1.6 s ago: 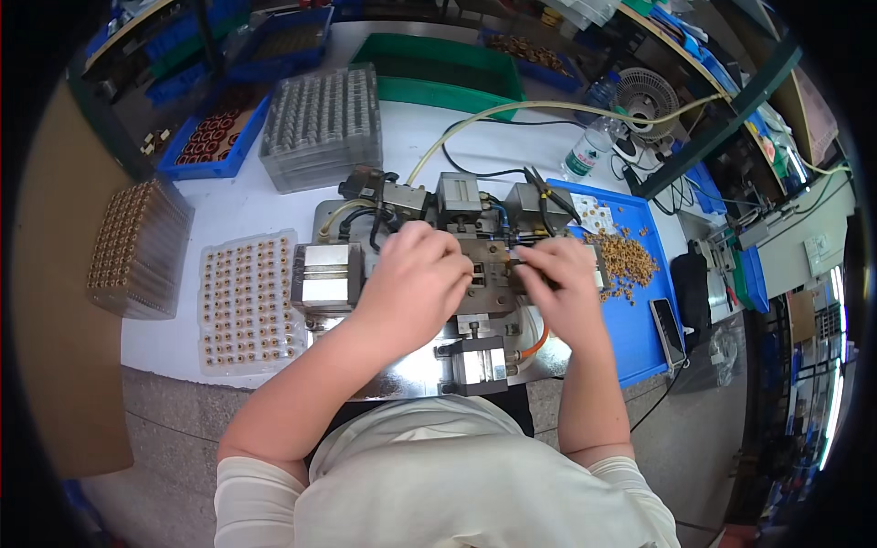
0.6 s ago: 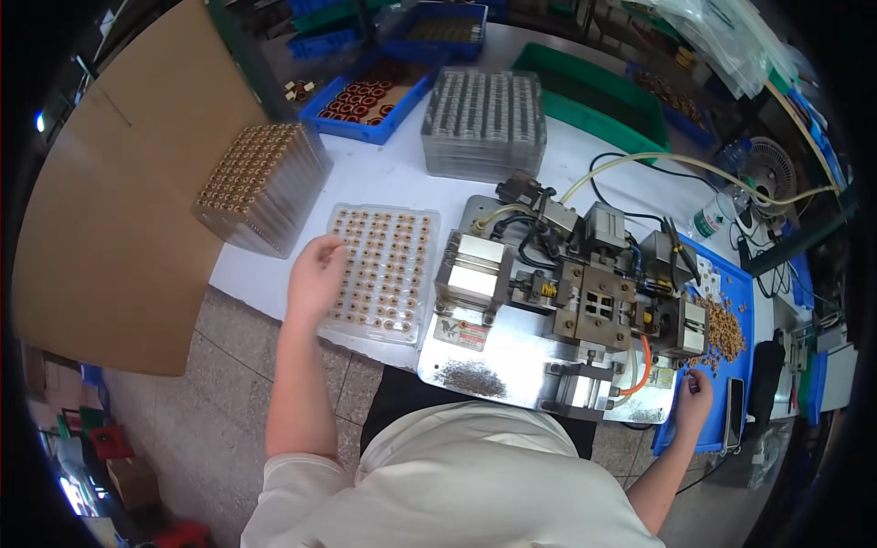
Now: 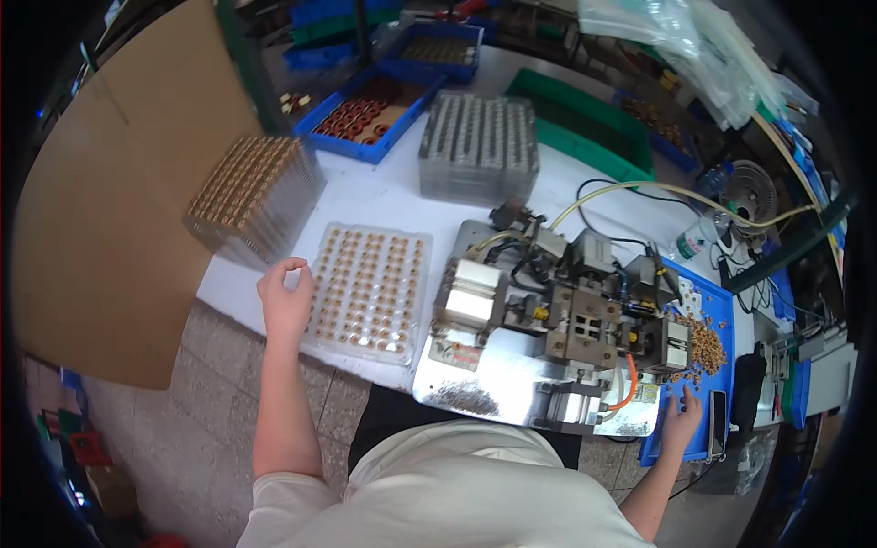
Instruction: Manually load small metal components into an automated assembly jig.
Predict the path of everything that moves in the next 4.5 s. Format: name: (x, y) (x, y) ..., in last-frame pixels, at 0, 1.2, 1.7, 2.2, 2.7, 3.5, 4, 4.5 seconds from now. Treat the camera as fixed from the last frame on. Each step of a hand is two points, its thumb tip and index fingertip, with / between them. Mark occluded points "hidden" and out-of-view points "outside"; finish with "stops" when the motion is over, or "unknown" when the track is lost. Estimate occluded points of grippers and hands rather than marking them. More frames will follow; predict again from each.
clear plastic compartment tray: (480, 130) (486, 132) (419, 133) (354, 275) (368, 292) (369, 287) hidden hidden
left hand: (309, 274)/(308, 270) (507, 178)/(501, 171) (355, 166)/(353, 129) (280, 304)/(278, 295) (311, 322)/(288, 300) (371, 306)/(347, 282) (378, 365)/(380, 338) (448, 370)/(451, 357)
right hand: (676, 400)/(682, 391) (673, 399)/(674, 396) (675, 398)/(674, 396) (685, 392)/(686, 390) (686, 393)/(687, 392) (682, 399)/(683, 396) (668, 384)/(668, 382) (673, 380)/(667, 388)

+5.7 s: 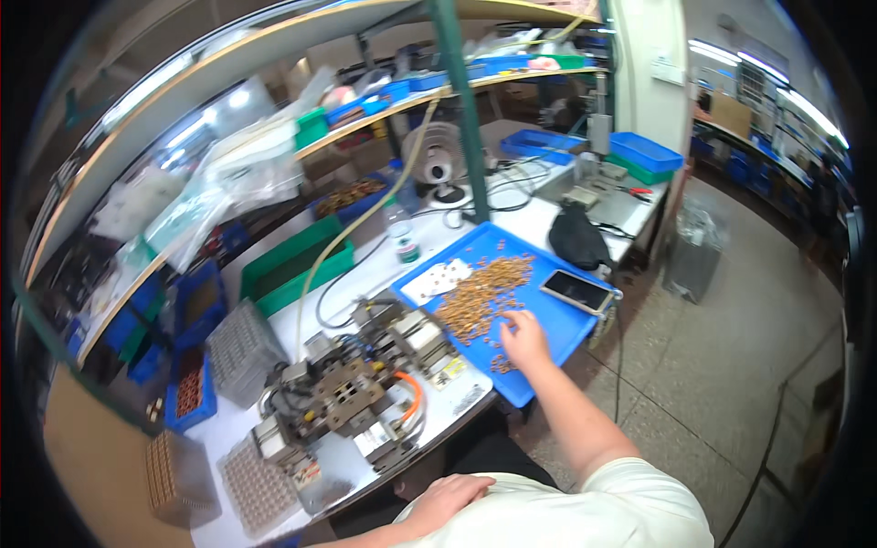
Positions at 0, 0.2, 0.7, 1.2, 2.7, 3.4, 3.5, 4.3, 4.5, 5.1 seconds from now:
left hand: (479, 500)/(487, 485) (483, 504)/(489, 484) (497, 513)/(505, 489) (502, 514)/(507, 497) (472, 526)/(471, 505) (481, 519)/(483, 497) (483, 518)/(482, 497) (483, 517)/(482, 495) (484, 520)/(483, 497) (465, 518)/(469, 503)
right hand: (504, 326)/(502, 316) (506, 325)/(503, 316) (508, 320)/(506, 314) (516, 312)/(514, 308) (505, 325)/(505, 324) (503, 327)/(501, 325) (503, 327)/(501, 324) (502, 327)/(500, 325) (504, 329)/(503, 326) (494, 332)/(494, 331)

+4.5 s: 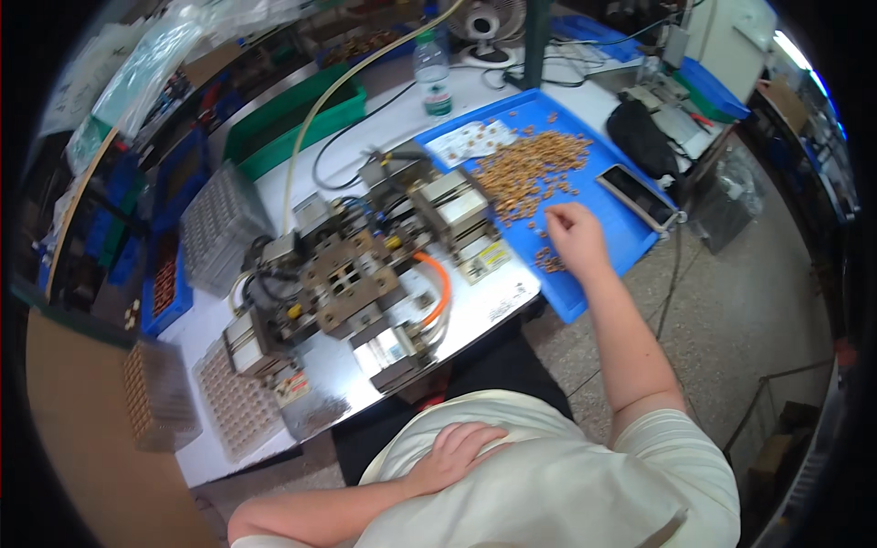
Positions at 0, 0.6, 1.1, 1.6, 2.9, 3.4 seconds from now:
left hand: (498, 456)/(501, 428) (474, 448)/(480, 428) (450, 455)/(458, 424) (459, 436)/(467, 406) (483, 448)/(498, 415) (478, 416)/(490, 396)
right hand: (551, 218)/(549, 214) (537, 219)/(535, 218) (529, 217)/(526, 217) (525, 214)/(522, 214) (547, 219)/(545, 217) (544, 217)/(542, 217)

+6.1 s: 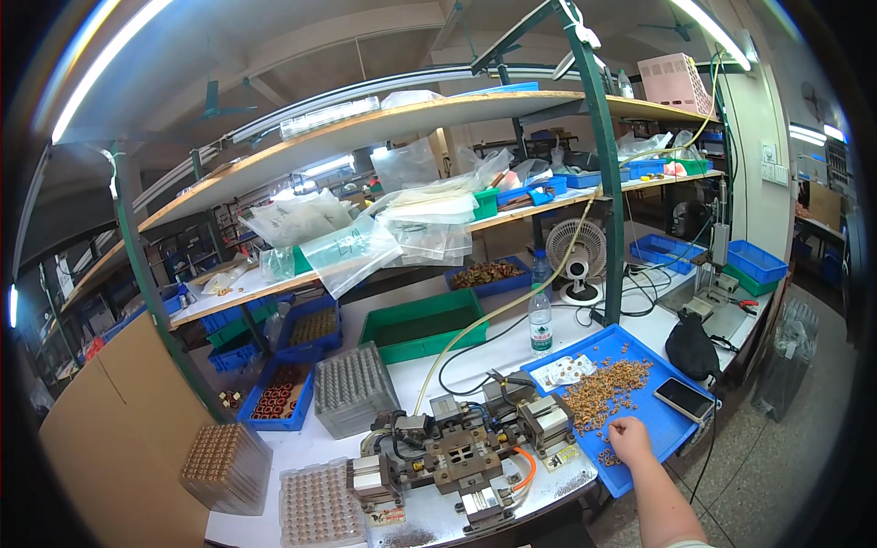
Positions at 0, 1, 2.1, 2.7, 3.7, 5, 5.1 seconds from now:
small copper ring component: hidden hidden hidden hidden hidden (547, 423) (500, 440)
left hand: outside outside outside (417, 534)/(425, 525) outside outside outside
right hand: (612, 430)/(611, 429) (612, 430)/(611, 431) (602, 428)/(601, 426) (601, 427)/(599, 427) (612, 426)/(610, 425) (560, 428)/(559, 418) (516, 442)/(511, 433)

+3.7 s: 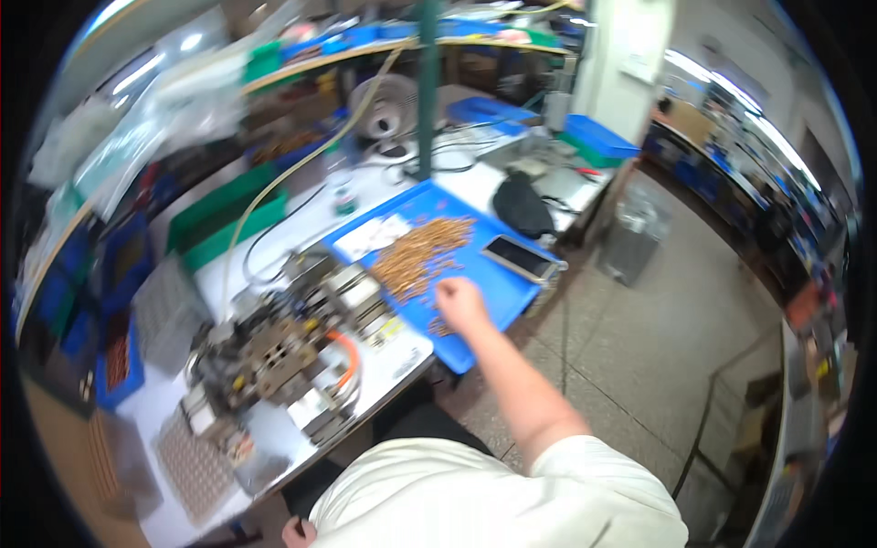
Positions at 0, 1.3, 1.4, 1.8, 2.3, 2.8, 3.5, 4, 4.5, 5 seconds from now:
small copper ring component: hidden (351, 305) (305, 336) (279, 356) (272, 357) stops
left hand: (306, 504)/(297, 499) (324, 533)/(314, 529) (324, 534)/(313, 531) (323, 535)/(312, 532) (323, 535)/(313, 531) (322, 536)/(313, 532) (321, 534)/(313, 532) (321, 532)/(313, 531) (315, 530)/(310, 528) (293, 529)/(281, 525)
right hand: (434, 296)/(432, 295) (368, 308)/(364, 297) (325, 334)/(316, 324) (297, 352)/(290, 349) (290, 355)/(284, 352) (286, 356)/(285, 357) (365, 275)/(359, 267) (485, 259)/(488, 258) (478, 265)/(479, 266) (476, 269)/(477, 271)

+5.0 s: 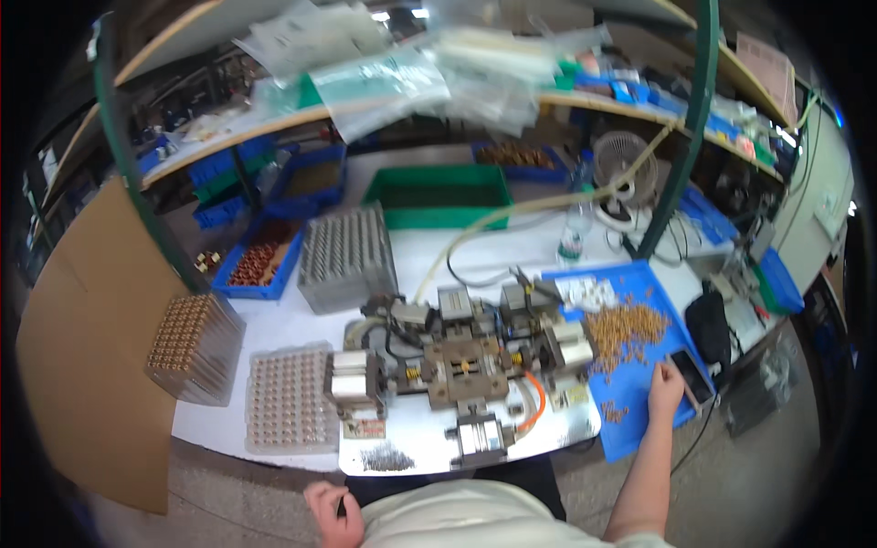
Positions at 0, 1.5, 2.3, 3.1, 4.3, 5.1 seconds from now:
small copper ring component: (465, 367) hidden (307, 437) hidden hidden hidden
small copper ring component: hidden (621, 412) (614, 349) (470, 365) hidden (294, 383)
left hand: (350, 499)/(343, 490) (339, 373)/(342, 360) (312, 441)/(310, 434) (302, 442)/(297, 430) (465, 371)/(469, 364) (304, 394)/(304, 387)
right hand: (657, 369)/(655, 370) (629, 414)/(625, 404) (618, 362)/(619, 348) (481, 368)/(476, 363) (617, 357)/(618, 350) (648, 365)/(652, 355)

